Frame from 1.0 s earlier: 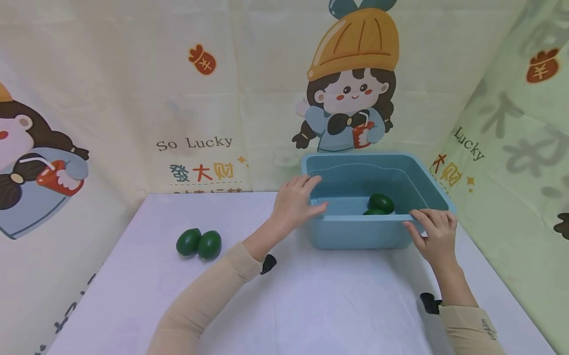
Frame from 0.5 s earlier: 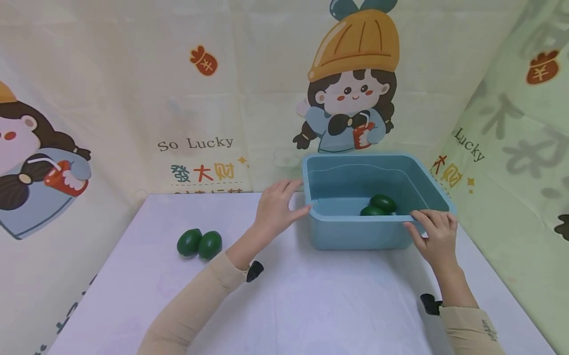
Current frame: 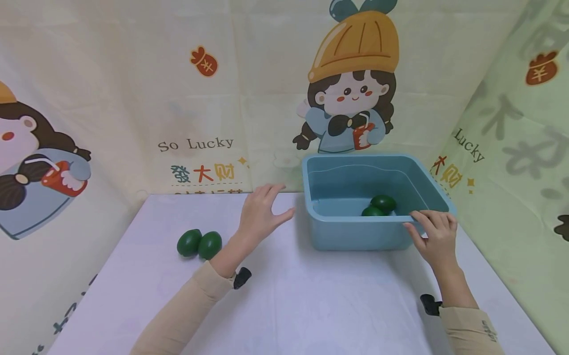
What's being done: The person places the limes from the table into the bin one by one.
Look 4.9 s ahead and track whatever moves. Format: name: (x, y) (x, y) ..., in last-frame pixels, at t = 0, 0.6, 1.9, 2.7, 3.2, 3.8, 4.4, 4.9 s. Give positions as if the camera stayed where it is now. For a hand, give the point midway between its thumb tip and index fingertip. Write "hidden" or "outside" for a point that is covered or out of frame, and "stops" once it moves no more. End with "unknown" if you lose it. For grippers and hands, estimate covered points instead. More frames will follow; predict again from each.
left hand: (288, 198) (259, 204) (209, 212) (186, 225) (181, 231) (180, 236) (182, 239) (185, 241)

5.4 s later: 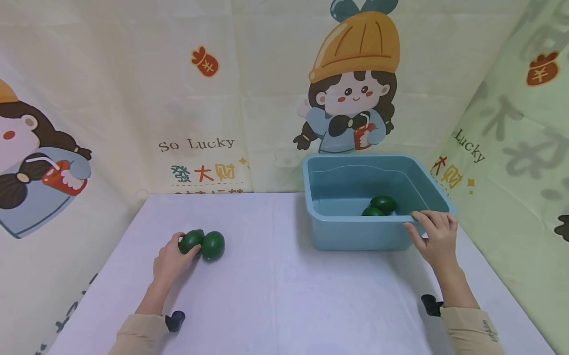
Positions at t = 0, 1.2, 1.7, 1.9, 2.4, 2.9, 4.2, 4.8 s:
green lime: (191, 242) (189, 242) (188, 238) (189, 236) (195, 232) (203, 227) (232, 213) (244, 205)
left hand: (187, 242) (182, 241) (182, 238) (183, 236) (190, 232) (199, 226) (230, 212) (243, 203)

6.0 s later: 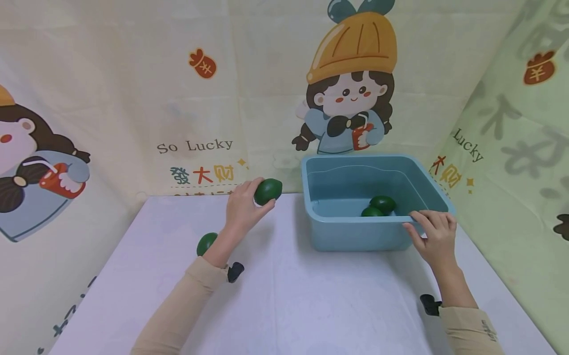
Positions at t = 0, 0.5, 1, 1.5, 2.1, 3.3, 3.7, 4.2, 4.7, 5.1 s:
green lime: (268, 191) (278, 186) (288, 181) (300, 178) (309, 175) (324, 173) (329, 175) (333, 176) (336, 178) (337, 178)
left hand: (267, 190) (278, 184) (287, 180) (300, 176) (310, 173) (324, 169) (330, 171) (333, 172) (336, 174) (337, 175)

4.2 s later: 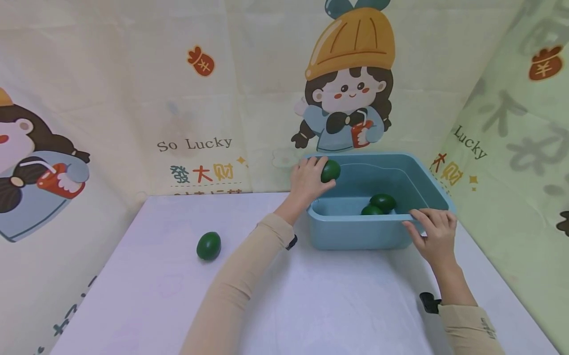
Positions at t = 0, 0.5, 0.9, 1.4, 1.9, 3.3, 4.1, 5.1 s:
green lime: (330, 172) (333, 173) (334, 174) (328, 209) stops
left hand: (332, 170) (335, 172) (336, 172) (335, 171) (335, 172) (323, 179) (307, 193) (271, 202)

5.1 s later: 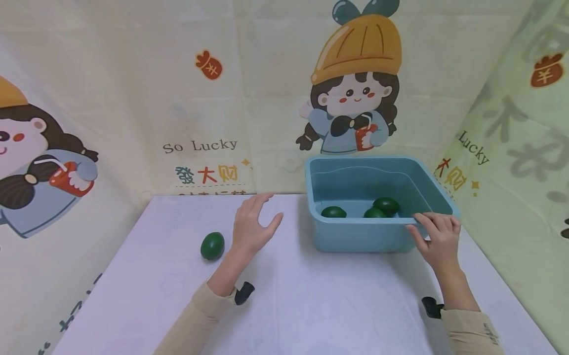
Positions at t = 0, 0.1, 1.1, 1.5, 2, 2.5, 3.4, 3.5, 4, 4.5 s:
left hand: (276, 205) (271, 206) (242, 216) (230, 218) (221, 223) (212, 233) (208, 244) stops

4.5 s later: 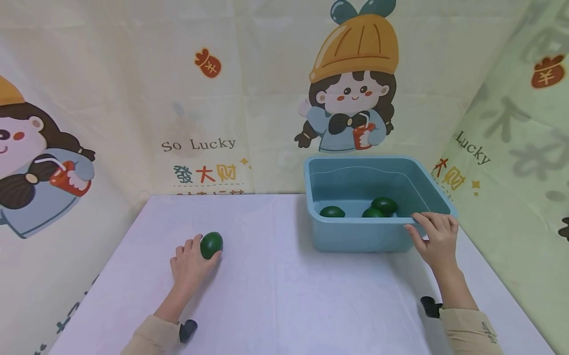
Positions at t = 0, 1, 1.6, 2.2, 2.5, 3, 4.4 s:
green lime: (211, 246) (213, 244) (213, 244) (214, 245) (215, 244) (216, 242) (230, 227)
left hand: (205, 247) (207, 247) (209, 246) (210, 248) (211, 247) (213, 245) (227, 230)

